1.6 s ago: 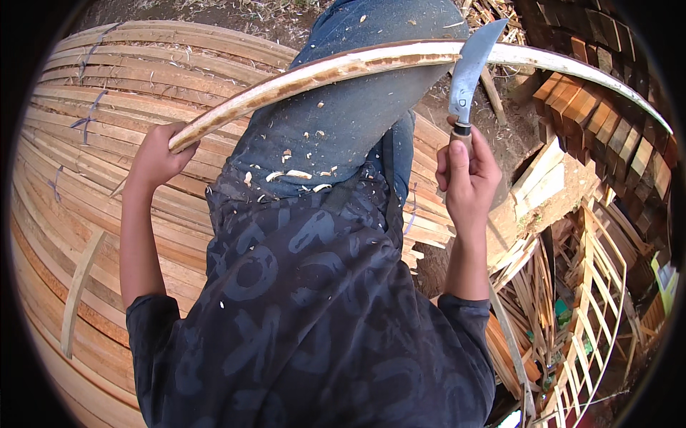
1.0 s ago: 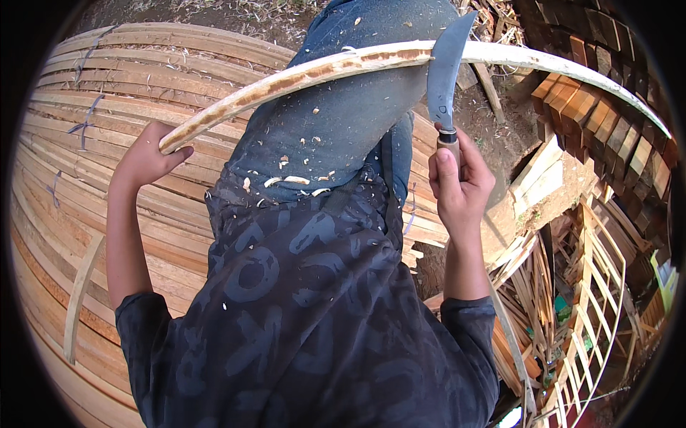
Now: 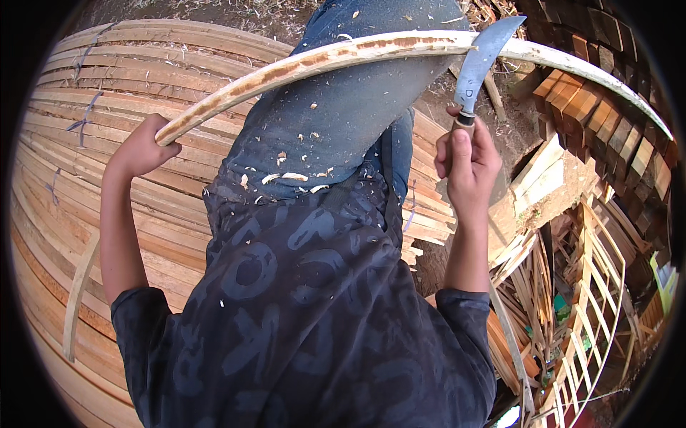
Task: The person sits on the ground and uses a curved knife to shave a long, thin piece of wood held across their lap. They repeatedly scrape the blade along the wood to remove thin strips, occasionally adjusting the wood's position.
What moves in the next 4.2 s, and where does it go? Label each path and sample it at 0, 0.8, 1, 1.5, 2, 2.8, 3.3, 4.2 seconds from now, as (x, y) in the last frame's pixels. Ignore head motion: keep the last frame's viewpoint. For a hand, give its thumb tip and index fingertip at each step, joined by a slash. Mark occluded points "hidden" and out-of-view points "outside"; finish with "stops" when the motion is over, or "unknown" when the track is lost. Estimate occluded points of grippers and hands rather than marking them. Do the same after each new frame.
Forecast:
long thin wooden stave: (391, 45) (400, 57) (365, 64) (367, 42) (376, 50) stops
curved knife: (469, 83) (545, 116) (405, 101) (446, 82) (463, 85) (338, 140) (471, 93) (530, 84)
left hand: (174, 150)/(167, 134) (186, 143)/(179, 138) (183, 145)/(178, 138) (183, 134)/(177, 125) (183, 140)/(178, 135) (181, 133)/(179, 126) (179, 131)/(179, 125) (184, 133)/(183, 127)
right hand: (494, 128)/(481, 110) (476, 129)/(474, 109) (398, 156)/(405, 134) (447, 135)/(449, 113) (460, 133)/(461, 108) (413, 149)/(408, 125) (476, 141)/(472, 126) (484, 136)/(483, 114)

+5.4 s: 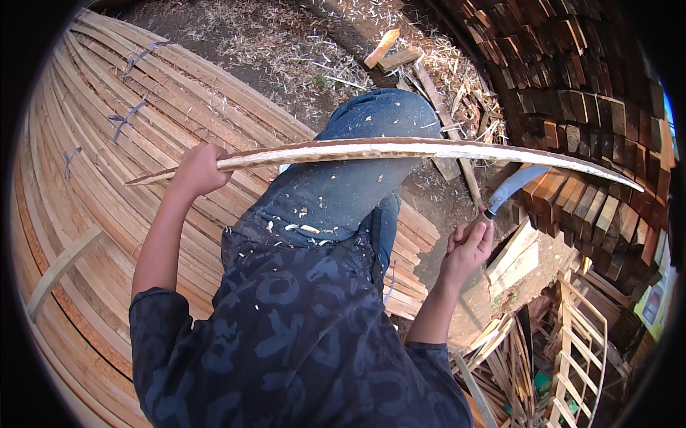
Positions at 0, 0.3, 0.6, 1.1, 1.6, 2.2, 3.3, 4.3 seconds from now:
curved knife: (504, 192) (511, 193) (493, 184) (492, 180) (509, 181) (454, 169) (447, 167) (445, 169)
right hand: (468, 220)/(470, 205) (467, 210)/(467, 195) (457, 216)/(457, 200) (457, 211)/(452, 197) (456, 203)/(452, 190) (445, 205)/(435, 193) (443, 202)/(430, 191) (447, 210)/(435, 197)

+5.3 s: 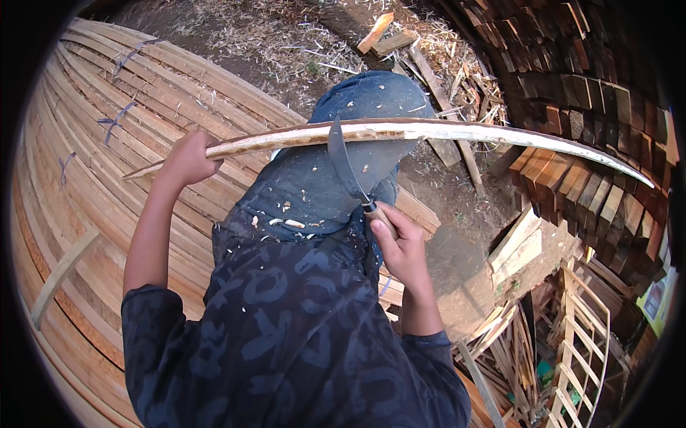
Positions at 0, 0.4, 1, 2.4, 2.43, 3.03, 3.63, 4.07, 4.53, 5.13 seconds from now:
long thin wooden stave: (381, 129) (373, 131) (371, 131) (370, 129) (370, 130) (374, 131) (365, 132) (362, 128) (363, 127) (371, 127)
curved knife: (350, 182) (436, 169) (499, 170) (430, 160) (430, 161) (352, 187) (387, 174) (489, 165) (502, 164) (537, 185)
left hand: (214, 159)/(215, 155) (215, 161)/(215, 158) (213, 157)/(211, 153) (213, 157)/(209, 153) (212, 158)/(210, 152) (213, 157)/(205, 154) (214, 154)/(209, 151) (217, 160)/(207, 156) (209, 162)/(204, 147) (204, 159)/(200, 146)
right hand: (416, 203)/(408, 191) (440, 217)/(429, 200) (465, 208)/(452, 191) (439, 202)/(429, 198) (417, 202)/(409, 200) (385, 219)/(379, 211) (392, 211)/(391, 218) (429, 194)/(424, 202) (474, 189)/(466, 195) (466, 190)/(461, 196)

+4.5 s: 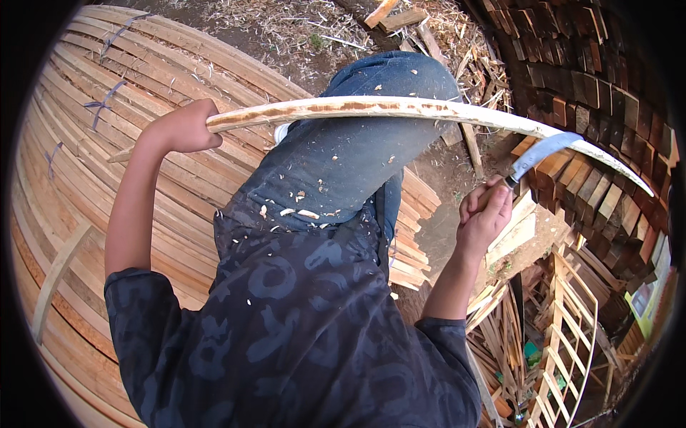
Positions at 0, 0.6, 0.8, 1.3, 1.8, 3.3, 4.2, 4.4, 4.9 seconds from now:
long thin wooden stave: (382, 106) (391, 107) (399, 102) (411, 101) (396, 110) (380, 131) (370, 128) stops
curved knife: (526, 162) (557, 188) (444, 157) (523, 181) (437, 166) (474, 164) (429, 167) (371, 186) (461, 174)
left hand: (212, 140)/(206, 124) (206, 138)/(201, 123) (208, 146)/(202, 133) (214, 123)/(206, 117) (193, 167)/(180, 164) (208, 154)/(194, 149) (210, 154)/(198, 149) stops
right hand: (498, 183)/(489, 187) (490, 183)/(485, 188) (437, 200)/(440, 205) (501, 207)/(483, 206) (429, 206)/(423, 213) (443, 197)/(439, 205) (412, 207)/(409, 213) (375, 223)/(386, 223) (423, 203)/(418, 208)

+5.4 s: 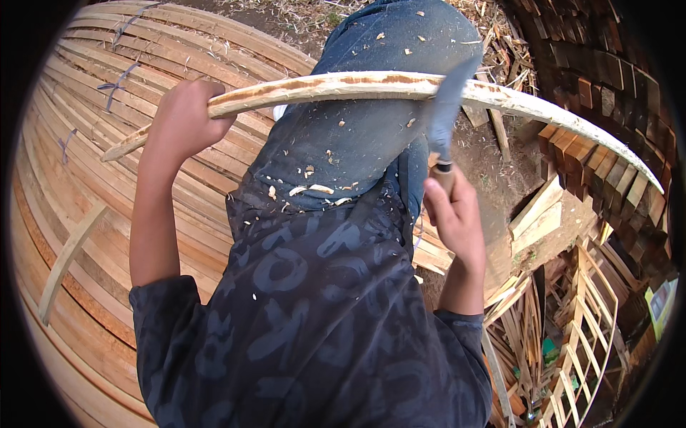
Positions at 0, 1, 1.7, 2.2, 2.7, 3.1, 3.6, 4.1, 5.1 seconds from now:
long thin wooden stave: (390, 85) (393, 95) (395, 92) (394, 98) (400, 116) (412, 104) (434, 84) (436, 72) (460, 60)
curved knife: (442, 128) (481, 134) (449, 125) (524, 150) (488, 132) (452, 137) (501, 110) (459, 97) (552, 142)
left hand: (227, 109)/(212, 109) (236, 117)/(226, 113) (239, 113)/(231, 110) (239, 113)/(231, 109) (251, 144)/(234, 127) (260, 166)/(238, 152) (274, 147)/(253, 147) (259, 144)/(239, 148) (251, 137)/(244, 146)
right hand: (439, 178)/(436, 185) (445, 176)/(445, 178) (424, 170)/(424, 174) (491, 177)/(479, 180) (459, 171)/(452, 176) (437, 179)/(445, 171) (500, 147)/(516, 148) (472, 128)/(498, 147) (549, 151)/(526, 165)

